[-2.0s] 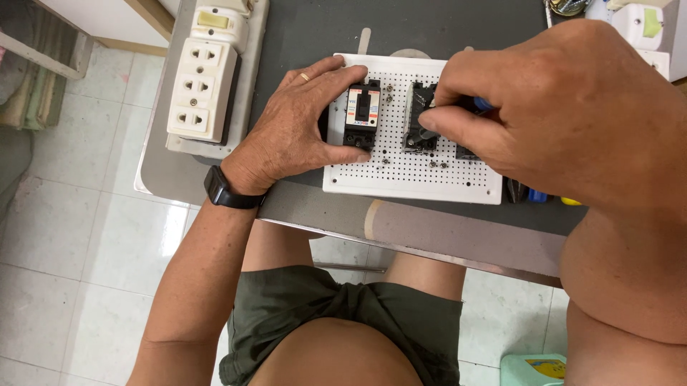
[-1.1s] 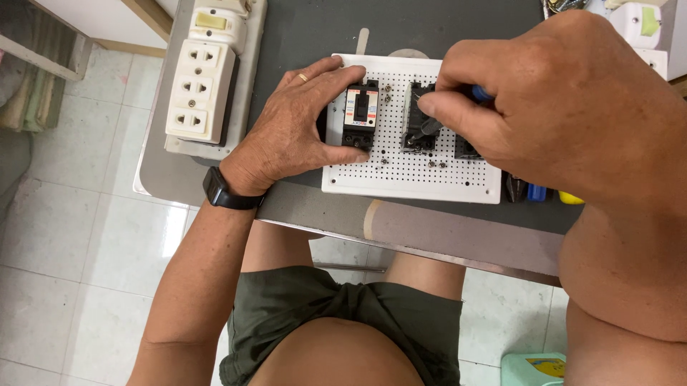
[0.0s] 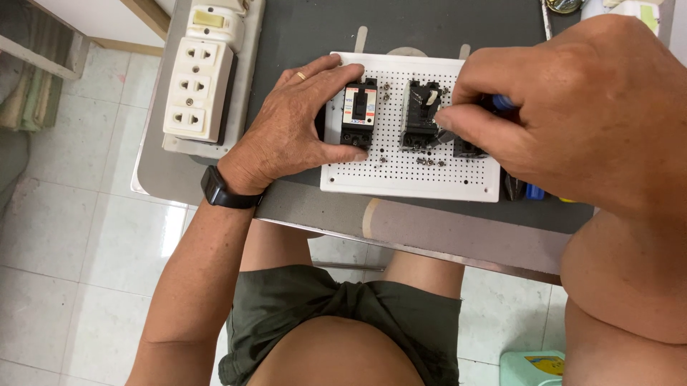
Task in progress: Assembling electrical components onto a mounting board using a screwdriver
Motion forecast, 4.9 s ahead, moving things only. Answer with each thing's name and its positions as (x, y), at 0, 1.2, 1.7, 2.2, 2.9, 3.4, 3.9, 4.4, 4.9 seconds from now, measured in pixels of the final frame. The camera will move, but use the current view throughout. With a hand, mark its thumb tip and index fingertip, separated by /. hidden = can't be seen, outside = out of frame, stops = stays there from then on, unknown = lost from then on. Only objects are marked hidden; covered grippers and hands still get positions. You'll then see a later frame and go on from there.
black screwdriver with blue cap: (474, 118) (487, 187) (503, 179) (478, 162) (449, 150) (413, 100) (436, 119) (428, 123) (439, 110)
right hand: (447, 99)/(481, 115) (499, 182)/(516, 134) (517, 170)/(547, 121) (493, 151)/(513, 101) (462, 144)/(456, 98) (415, 105)/(379, 42) (439, 126)/(419, 112) (436, 124)/(405, 117) (435, 116)/(400, 74)

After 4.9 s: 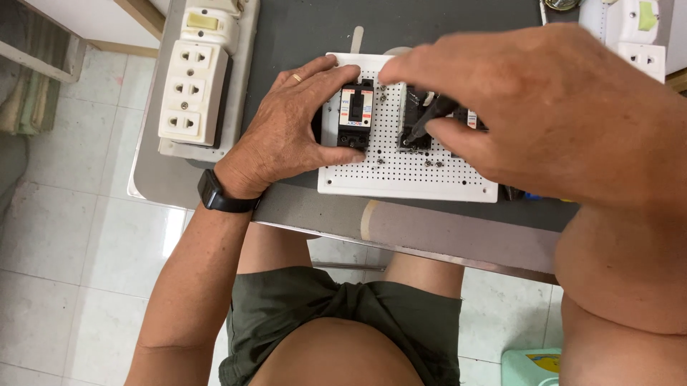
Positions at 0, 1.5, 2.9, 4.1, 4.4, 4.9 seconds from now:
black screwdriver with blue cap: (437, 112) (440, 112) (439, 109) (426, 126) (424, 126) (441, 119)
right hand: (433, 118)/(397, 76) (429, 126)/(394, 94) (423, 113)/(406, 77) (420, 128)/(390, 115) (422, 132)/(384, 113) (430, 125)/(470, 117)

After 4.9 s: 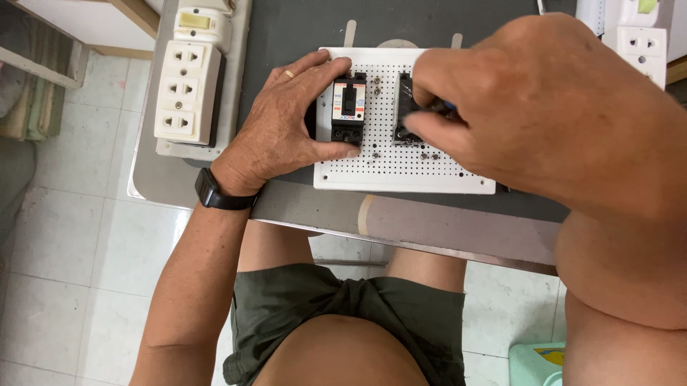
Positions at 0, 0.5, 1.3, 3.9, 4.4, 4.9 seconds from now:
black screwdriver with blue cap: (433, 109) (422, 115) (435, 109) (434, 105) (445, 103) (432, 103)
right hand: (421, 115)/(461, 106) (422, 110)/(436, 116) (417, 109)/(457, 113) (440, 119)/(399, 67) (423, 117)/(458, 99) (415, 127)/(415, 93)

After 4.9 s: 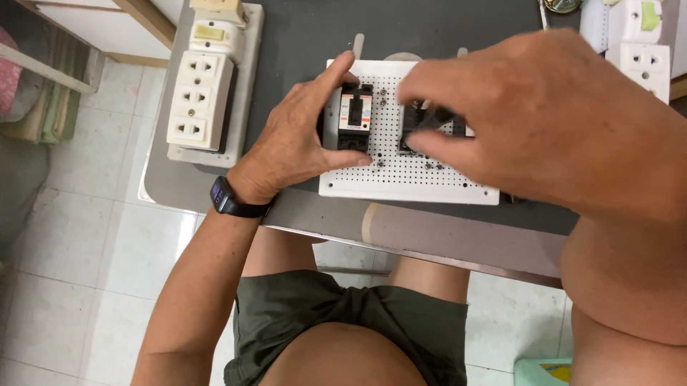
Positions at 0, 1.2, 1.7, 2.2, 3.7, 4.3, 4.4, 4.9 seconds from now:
black screwdriver with blue cap: (438, 116) (444, 118) (438, 125) (442, 118) (421, 126) (431, 127) (431, 121) (428, 119)
left hand: (368, 167)/(349, 54) (361, 165)/(353, 80) stops
right hand: (421, 139)/(422, 106) (420, 120)/(443, 117) (437, 128)/(422, 119) (426, 112)/(462, 119) (420, 126)/(407, 133) (439, 131)/(408, 131) (424, 128)/(414, 125) (422, 127)/(382, 106)

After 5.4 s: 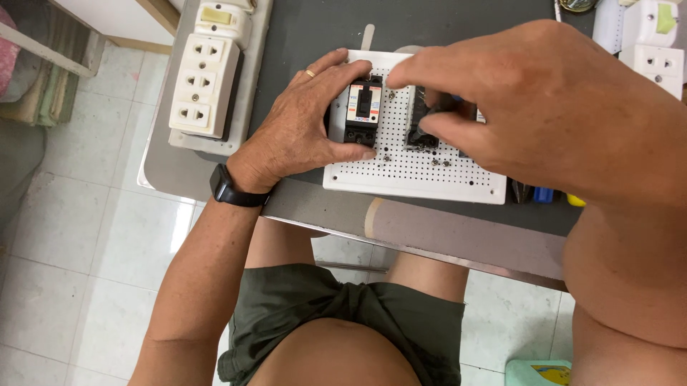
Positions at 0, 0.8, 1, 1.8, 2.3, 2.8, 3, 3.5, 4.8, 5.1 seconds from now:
black screwdriver with blue cap: (442, 107) (444, 104) (443, 110) (454, 105) (436, 95) (447, 114) (448, 109) (446, 118) (438, 120) (440, 115)
right hand: (433, 111)/(399, 85) (431, 103)/(415, 79) (422, 119)/(403, 92) (427, 116)/(431, 79) (420, 81)/(455, 72) (437, 130)/(451, 76) (432, 110)/(467, 83) (450, 127)/(447, 108) (436, 136)/(408, 121) (442, 128)/(414, 118)

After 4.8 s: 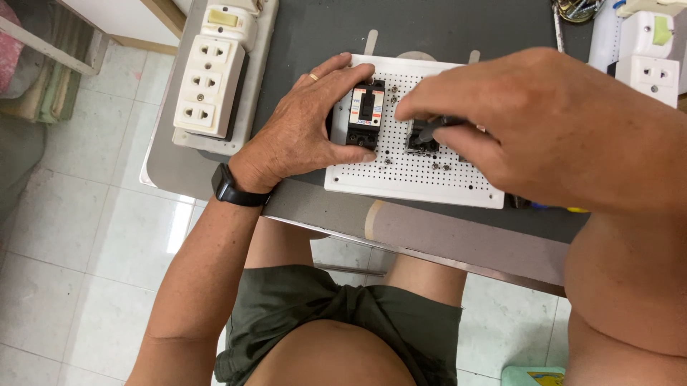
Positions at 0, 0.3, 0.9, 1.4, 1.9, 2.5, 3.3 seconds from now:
black screwdriver with blue cap: (439, 124) (441, 120) (453, 116) (445, 113) stops
right hand: (437, 140)/(410, 125) (443, 133)/(416, 123) (449, 130)/(458, 113) (444, 117)/(416, 99) (433, 122)/(408, 85) (434, 117)/(464, 111) (428, 116)/(426, 94)

